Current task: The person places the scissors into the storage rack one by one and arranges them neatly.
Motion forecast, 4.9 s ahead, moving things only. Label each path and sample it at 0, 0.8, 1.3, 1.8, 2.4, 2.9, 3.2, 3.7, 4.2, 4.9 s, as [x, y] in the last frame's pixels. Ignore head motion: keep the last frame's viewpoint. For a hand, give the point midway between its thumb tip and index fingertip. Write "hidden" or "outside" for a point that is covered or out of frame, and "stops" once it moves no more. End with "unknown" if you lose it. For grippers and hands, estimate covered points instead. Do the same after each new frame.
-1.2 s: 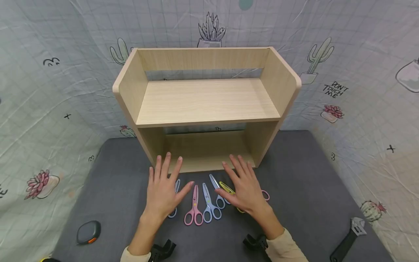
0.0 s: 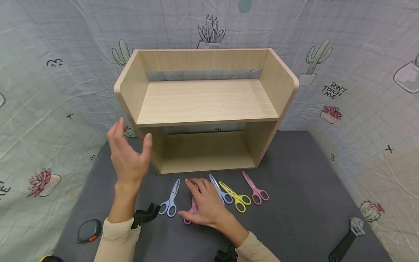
light blue scissors: [171, 200] [171, 200] [172, 199] [170, 199] [173, 198] [171, 198] [171, 199] [173, 196] [173, 189] [175, 150]
left hand: [133, 128] [132, 113] [132, 114] stops
right hand: [181, 198] [165, 209] [167, 207] [172, 206] [175, 203] [174, 203] [174, 204] [177, 202] [179, 196] [183, 160]

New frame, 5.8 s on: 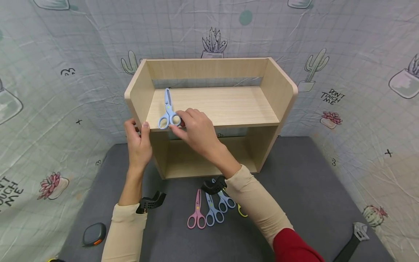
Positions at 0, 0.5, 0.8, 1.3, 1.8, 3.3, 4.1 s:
light blue scissors: [169, 112] [165, 111] [160, 113] [159, 113] stops
right hand: [173, 121] [166, 117] [162, 120] [159, 123] [159, 122] [174, 165] [185, 198]

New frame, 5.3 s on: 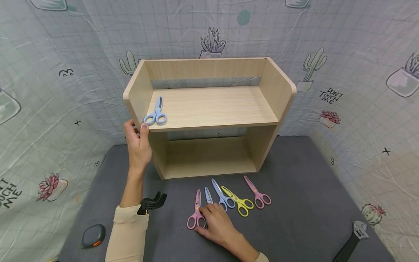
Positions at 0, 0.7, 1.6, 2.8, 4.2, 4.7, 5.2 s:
pink scissors: [197, 212] [198, 212] [195, 206] [195, 182] [184, 120] [180, 110] [179, 108]
right hand: [196, 221] [199, 219] [196, 214] [198, 193] [186, 132] [181, 118] [179, 116]

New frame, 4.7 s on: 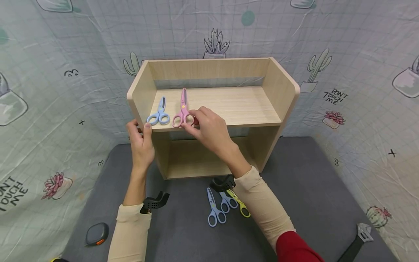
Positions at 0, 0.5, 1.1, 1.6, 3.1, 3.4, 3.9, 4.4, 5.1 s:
right hand: [185, 120] [183, 118] [182, 120] [183, 122] [195, 153] [200, 169] [204, 189] [206, 206] [209, 216]

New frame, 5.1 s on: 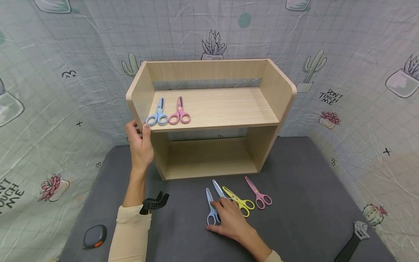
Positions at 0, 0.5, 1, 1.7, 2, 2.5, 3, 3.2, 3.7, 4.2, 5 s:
light blue scissors: [212, 210] [213, 211] [212, 210] [212, 209] [212, 209] [211, 208] [211, 202] [211, 201] [215, 198] [217, 175] [208, 129]
right hand: [208, 216] [209, 217] [208, 217] [211, 219] [211, 219] [209, 217] [209, 213] [210, 211] [213, 208] [216, 185] [206, 139]

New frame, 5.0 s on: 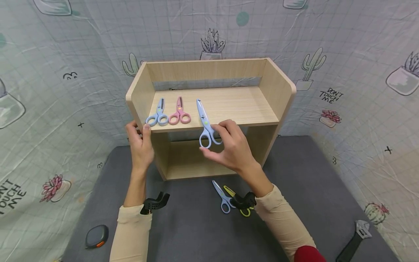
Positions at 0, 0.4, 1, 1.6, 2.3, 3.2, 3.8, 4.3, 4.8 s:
light blue scissors: [207, 128] [204, 114] [201, 110] stops
right hand: [205, 138] [201, 123] [199, 118] [198, 117] [197, 116] [204, 134] [209, 161] [210, 179] [213, 192]

